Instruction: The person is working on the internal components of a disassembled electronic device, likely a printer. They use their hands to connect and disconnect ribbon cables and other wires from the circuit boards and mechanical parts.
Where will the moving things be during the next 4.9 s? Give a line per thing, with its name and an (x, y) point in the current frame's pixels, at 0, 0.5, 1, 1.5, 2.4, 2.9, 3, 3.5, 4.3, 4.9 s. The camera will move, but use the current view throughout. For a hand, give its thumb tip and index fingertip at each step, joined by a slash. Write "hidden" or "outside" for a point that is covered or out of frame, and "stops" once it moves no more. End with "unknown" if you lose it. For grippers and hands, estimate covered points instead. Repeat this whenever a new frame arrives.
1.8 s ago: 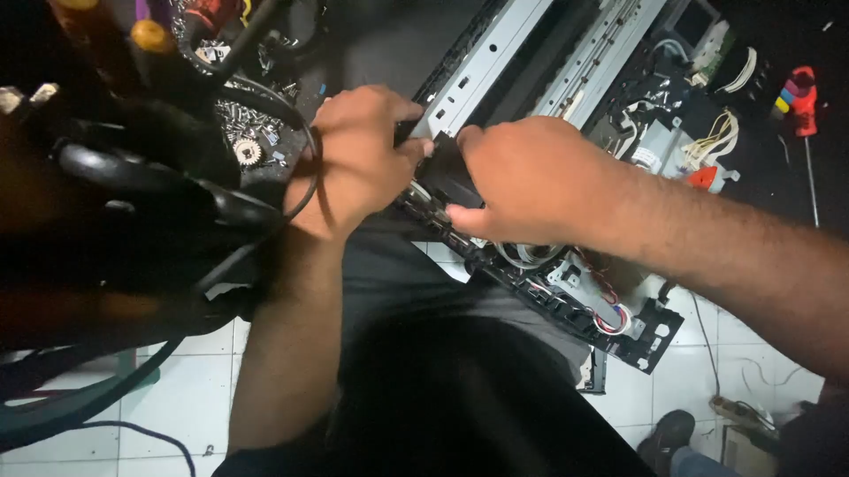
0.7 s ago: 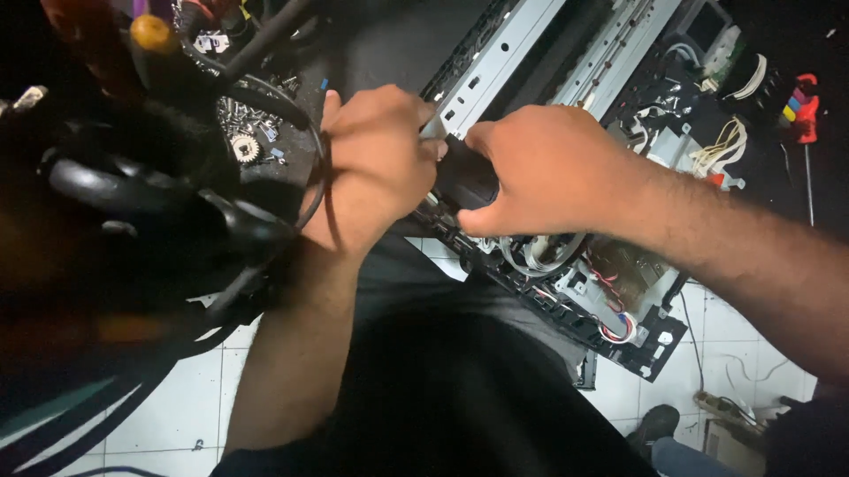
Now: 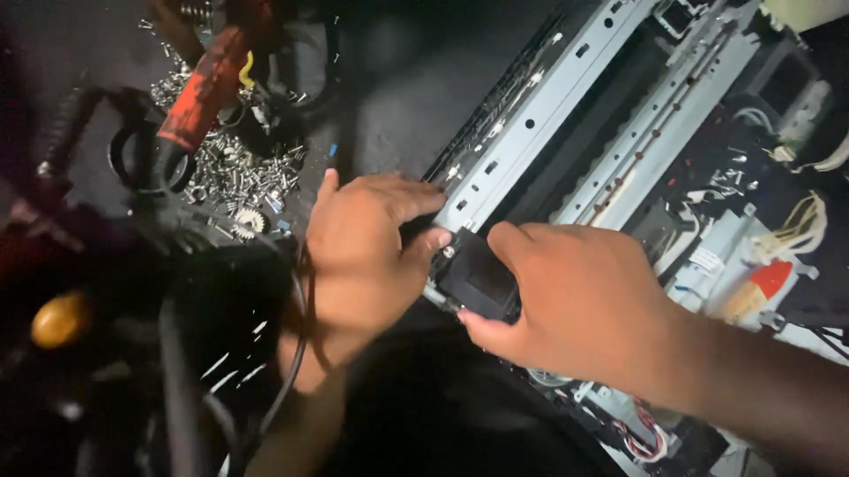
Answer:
black plastic cover: (480, 276) (485, 268) (487, 260) (485, 255) (475, 239) (473, 243) (474, 244) (480, 244) (495, 250) (498, 251)
left hand: (444, 235)/(446, 203) (459, 231)/(450, 199) (459, 223)/(448, 207) (457, 219)/(446, 199) stops
right hand: (469, 317)/(518, 275) (476, 303)/(494, 225) (475, 303)/(527, 263) (477, 301)/(529, 261) (536, 296)/(519, 227) (527, 291)/(532, 245) (526, 292)/(534, 250) (527, 293)/(531, 248) (508, 317)/(464, 245) (487, 304)/(457, 239)

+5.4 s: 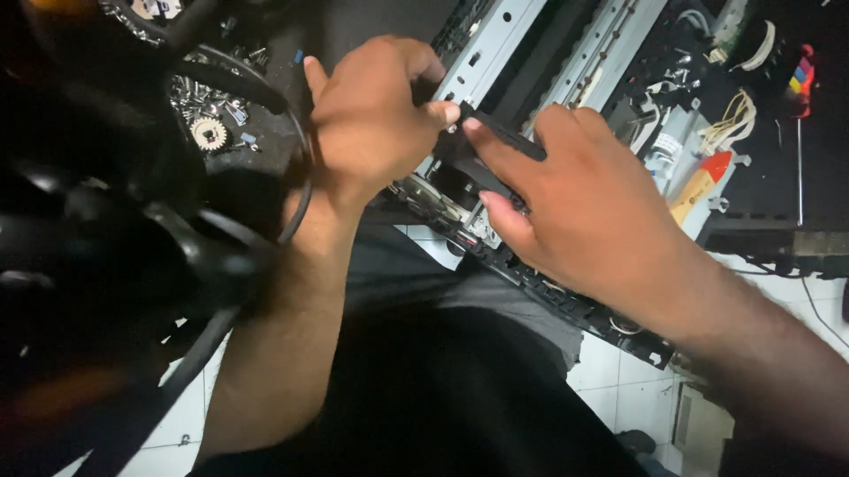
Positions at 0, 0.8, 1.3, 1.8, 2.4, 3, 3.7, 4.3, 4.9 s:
black plastic cover: (488, 152) outside (795, 204) (810, 184) (709, 156) (708, 169) stops
disassembled printer chassis: (604, 133) (604, 133) (604, 133) (604, 133) (604, 133) (603, 127) (598, 154) (585, 150) (593, 142)
left hand: (449, 105)/(442, 100) (416, 89)/(410, 39) unknown
right hand: (487, 202)/(467, 120) outside (848, 233)/(780, 181) (848, 210)/(789, 186) (713, 194)/(732, 127) (736, 285)/(684, 239) (687, 257)/(688, 222) (693, 252)/(700, 214) (731, 220)/(752, 209)

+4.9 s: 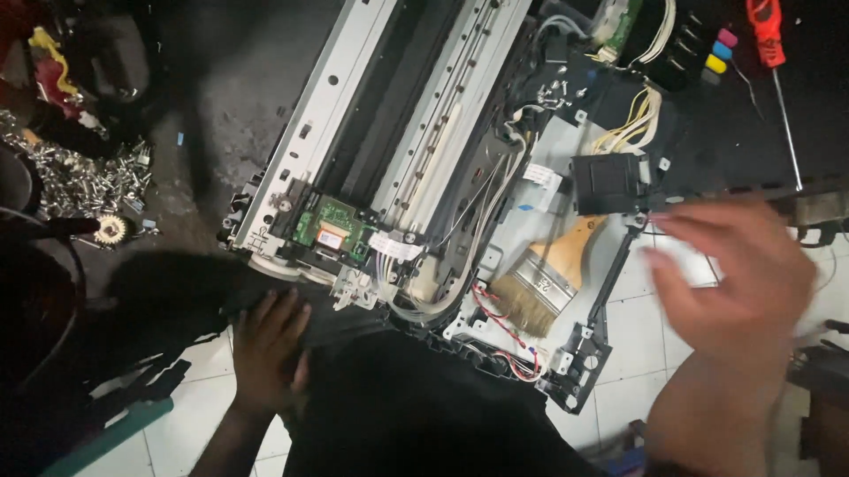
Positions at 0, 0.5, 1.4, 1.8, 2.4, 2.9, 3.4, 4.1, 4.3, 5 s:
bent metal wire guide: (471, 209) (468, 215) (467, 222) (458, 230) (435, 222) (433, 218) (441, 230) (436, 226) (435, 232) (431, 241)
left hand: (309, 353)/(306, 309) (307, 349)/(305, 312) (309, 360)/(304, 321) (361, 360)/(354, 347) (424, 291)/(406, 302) (411, 288)/(405, 303) (408, 286)/(410, 298) stops
right hand: (642, 236)/(659, 223) (497, 226)/(461, 219) (494, 235)/(458, 212) (489, 235)/(454, 222) (483, 206)/(455, 222) (487, 212)/(477, 221) (496, 221)/(471, 231) (480, 209)/(460, 224) (507, 211)/(492, 236) (461, 244)/(485, 233)

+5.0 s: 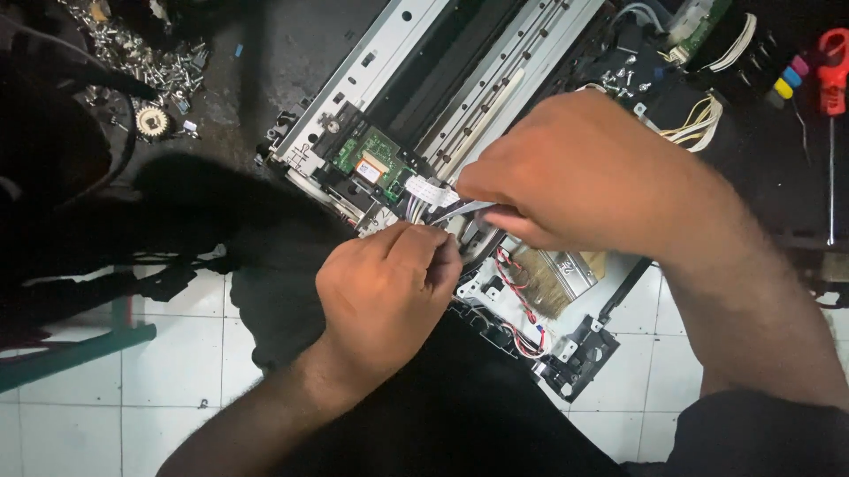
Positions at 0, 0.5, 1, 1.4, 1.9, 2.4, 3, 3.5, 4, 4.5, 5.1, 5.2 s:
bent metal wire guide: (462, 208) (478, 230) (463, 211) hidden hidden hidden hidden hidden hidden hidden hidden hidden
left hand: (437, 234)/(437, 252) (449, 241)/(437, 243) (433, 236)/(436, 256) (442, 241)/(438, 248) (435, 236)/(433, 249) (439, 241)/(434, 258) (431, 235)/(426, 261) (403, 238)/(431, 214) (421, 235)/(434, 214) (422, 223)/(425, 241) (417, 227)/(429, 228) (416, 235)/(431, 218)
right hand: (493, 212)/(522, 204) (525, 198)/(543, 227) (515, 190)/(539, 217) (545, 204)/(498, 198) (499, 157)/(506, 207) (485, 160)/(509, 216) (484, 154)/(507, 215) (467, 155)/(505, 208) (472, 163)/(517, 220) (450, 185)/(481, 217) (463, 172)/(487, 212) (463, 172)/(489, 213)

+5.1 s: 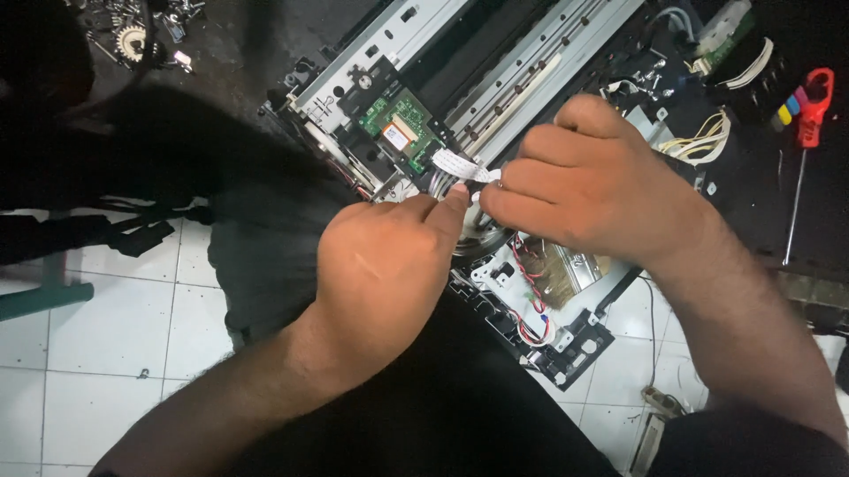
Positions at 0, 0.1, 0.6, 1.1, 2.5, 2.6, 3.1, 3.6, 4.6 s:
bent metal wire guide: hidden hidden hidden hidden (577, 30) (549, 28) (543, 61) stops
left hand: (439, 205)/(453, 207) (437, 212)/(456, 197) (444, 205)/(457, 199) (416, 239)/(455, 189) (266, 311)/(274, 261) (269, 308)/(274, 259) (262, 304)/(275, 261) (323, 204)/(362, 195) (374, 146)/(378, 108)
right hand: (502, 152)/(520, 196) (503, 152)/(522, 198) (483, 167)/(521, 206) (496, 160)/(513, 206) (580, 55)/(551, 15) (544, 68)/(522, 25) (657, 193)/(705, 123) (608, 265)/(631, 229) (434, 147)/(420, 137)

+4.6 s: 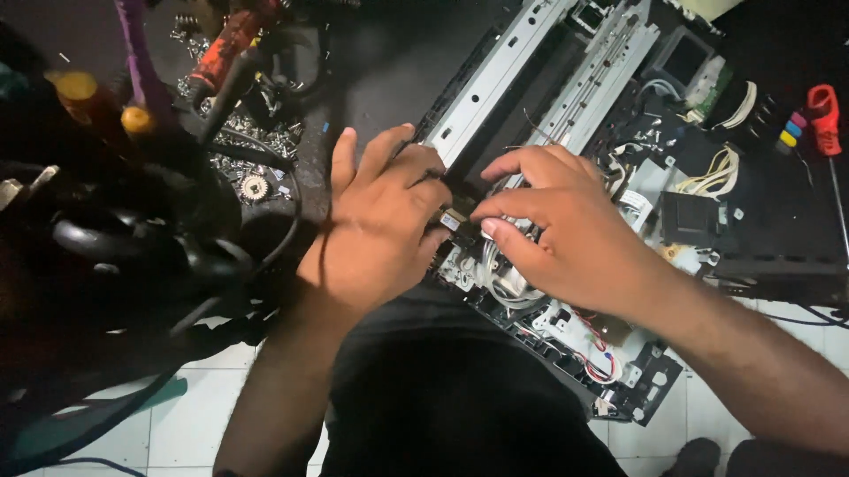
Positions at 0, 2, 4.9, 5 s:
left hand: (439, 232)/(439, 205) (420, 209)/(438, 207) (423, 162)/(486, 161) (435, 258)/(466, 214)
right hand: (487, 226)/(475, 220) (487, 230)/(483, 251) (766, 288)/(761, 275) (724, 290)/(726, 268)

